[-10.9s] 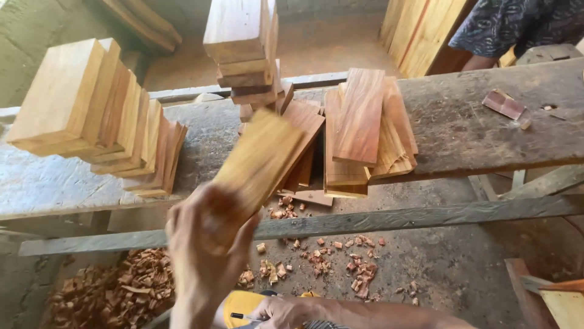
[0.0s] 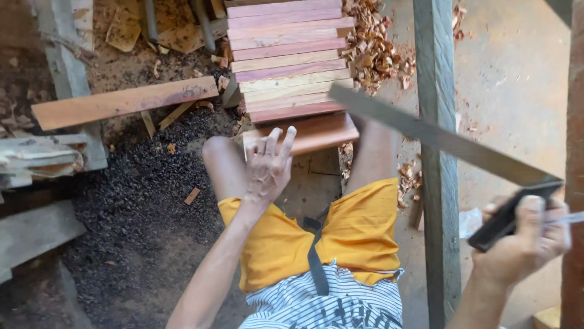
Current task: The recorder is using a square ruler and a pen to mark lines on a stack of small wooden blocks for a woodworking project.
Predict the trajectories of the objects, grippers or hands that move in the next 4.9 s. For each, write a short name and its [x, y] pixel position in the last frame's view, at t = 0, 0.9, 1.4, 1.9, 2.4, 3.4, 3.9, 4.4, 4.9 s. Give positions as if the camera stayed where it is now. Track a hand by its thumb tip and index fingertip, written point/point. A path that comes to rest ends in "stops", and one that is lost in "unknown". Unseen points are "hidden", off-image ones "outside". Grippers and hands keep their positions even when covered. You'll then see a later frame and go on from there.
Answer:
steel try square with black handle: [474, 157] [411, 125] [419, 117] [424, 113] [424, 117] [431, 101] [299, 50] [290, 36] [289, 37]
pen with black cap: [564, 219] [457, 200] [458, 186] [450, 181] [450, 184] [452, 172] [337, 101] [331, 90] [329, 88]
light orange wooden block: [301, 135] [314, 92] [308, 85] [314, 83] [328, 36] stops
reddish wooden block: [297, 111] [297, 111] [297, 111] [297, 111] [297, 111] [308, 82] [279, 72] [271, 73] [267, 73]
left hand: [290, 157]/[290, 130] [287, 132]/[291, 105] [274, 125]/[272, 100] [290, 120]/[287, 84] [295, 133]/[299, 108] [310, 129]/[305, 92] [313, 119]/[309, 62] [297, 112]/[304, 84] [297, 112]/[301, 84]
right hand: [541, 201]/[527, 204] [419, 193]/[414, 191] [423, 179]/[418, 182] [424, 174]/[418, 177] [422, 176]/[418, 180] [423, 169]/[422, 178] [319, 111]/[317, 114] [312, 94]/[308, 95] [312, 91]/[308, 95]

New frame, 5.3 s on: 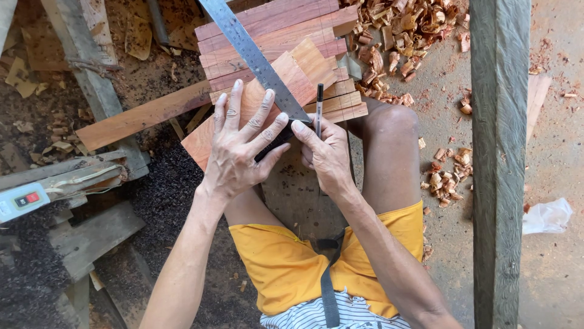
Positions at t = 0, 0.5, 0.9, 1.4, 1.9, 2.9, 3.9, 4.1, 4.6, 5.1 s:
steel try square with black handle: [263, 71] [262, 72] [260, 68] [259, 69] [259, 74] [256, 64] [401, 70] [366, 75] [258, 63] [260, 60]
pen with black cap: [318, 117] [317, 116] [352, 85] [334, 103] [343, 87] [312, 118] [426, 162] [406, 156] [306, 120] [312, 114]
reddish wooden block: [248, 111] [248, 111] [245, 113] [242, 116] [244, 120] [241, 115] [257, 108] [258, 111] [255, 122] [255, 116]
left hand: [286, 148]/[286, 119] [285, 147]/[285, 118] [284, 147]/[284, 120] [283, 149]/[283, 121] [280, 149]/[283, 121] [275, 144]/[279, 114] [256, 129]/[247, 75] [255, 117]/[250, 75] [280, 160]/[260, 85] [266, 138]/[272, 101]
right hand: [299, 125]/[296, 128] [299, 124]/[295, 128] [322, 73]/[312, 75] [306, 100]/[311, 105] [327, 100]/[314, 110] [286, 120]/[287, 121] [399, 155]/[392, 157] [375, 152]/[368, 153] [281, 122]/[277, 129] [283, 111]/[276, 119]

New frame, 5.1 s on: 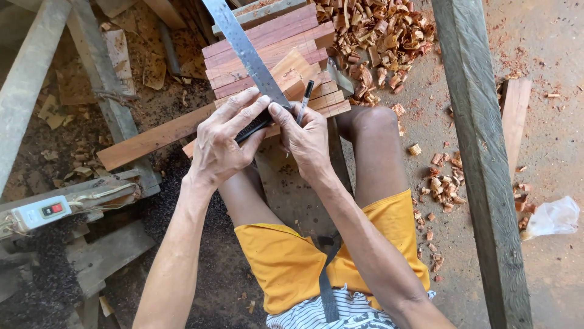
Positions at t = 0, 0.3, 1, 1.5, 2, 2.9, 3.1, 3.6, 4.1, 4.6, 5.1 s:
steel try square with black handle: [253, 66] [255, 65] [258, 68] [255, 69] [256, 69] [322, 73] [290, 86] [284, 96] [279, 87] [275, 82] [277, 77]
pen with black cap: [302, 108] [303, 106] [303, 106] [348, 102] [324, 100] [369, 139] [348, 150] [333, 153] stops
reddish wooden block: [251, 108] [253, 107] [253, 109] [251, 111] [252, 112] [245, 128] [253, 133] [263, 142] [258, 147] [257, 148] [255, 143]
left hand: [264, 131]/[266, 97] [266, 129]/[265, 97] [269, 131]/[267, 99] [270, 129]/[265, 100] [269, 130]/[266, 100] [251, 144]/[248, 117] [276, 151]/[258, 111] [296, 168]/[304, 136] [294, 164]/[300, 144] [291, 164]/[298, 143] [291, 161]/[300, 138]
right hand: [276, 107]/[272, 115] [279, 105]/[275, 118] [281, 106]/[276, 120] [344, 85]/[315, 94] [297, 85]/[298, 92] [342, 132]/[339, 140] [326, 145]/[323, 151] [312, 149]/[307, 155] [316, 152]/[312, 153] stops

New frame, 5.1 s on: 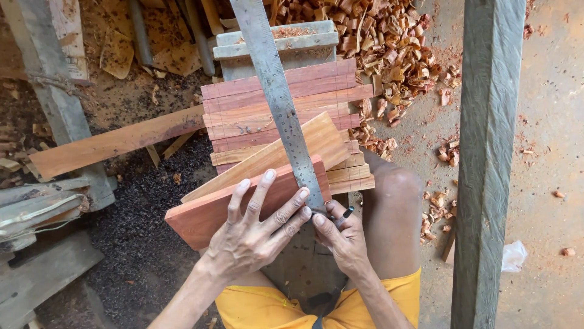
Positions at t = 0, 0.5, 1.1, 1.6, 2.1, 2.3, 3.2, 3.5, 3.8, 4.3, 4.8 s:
steel try square with black handle: [286, 119] [289, 138] [291, 143] [424, 189] [443, 192] [417, 185] [308, 124] stops
pen with black cap: [341, 219] [355, 197] [357, 232] [450, 274] [455, 289] [439, 279] [353, 189] [354, 188] [353, 188] [413, 179] [367, 151]
reddish wooden block: [248, 199] [250, 198] [248, 203] [232, 191] [252, 177] stops
left hand: [290, 231]/[306, 207] [291, 231]/[305, 204] [286, 235]/[307, 208] [265, 209]/[199, 140] [221, 220]/[241, 212] [227, 228]/[249, 233] [314, 204]/[322, 176] [313, 204]/[319, 175] [313, 203]/[319, 175] [312, 202]/[320, 176] [312, 204]/[323, 178]
right hand: [318, 219]/[314, 218] [344, 183]/[339, 171] [341, 212]/[337, 220] [419, 255]/[402, 246] [433, 267]/[417, 256] [414, 259]/[400, 248] [329, 184]/[322, 185] [328, 184]/[322, 185] [328, 184]/[320, 185] [432, 159]/[383, 163] [360, 137]/[343, 140]

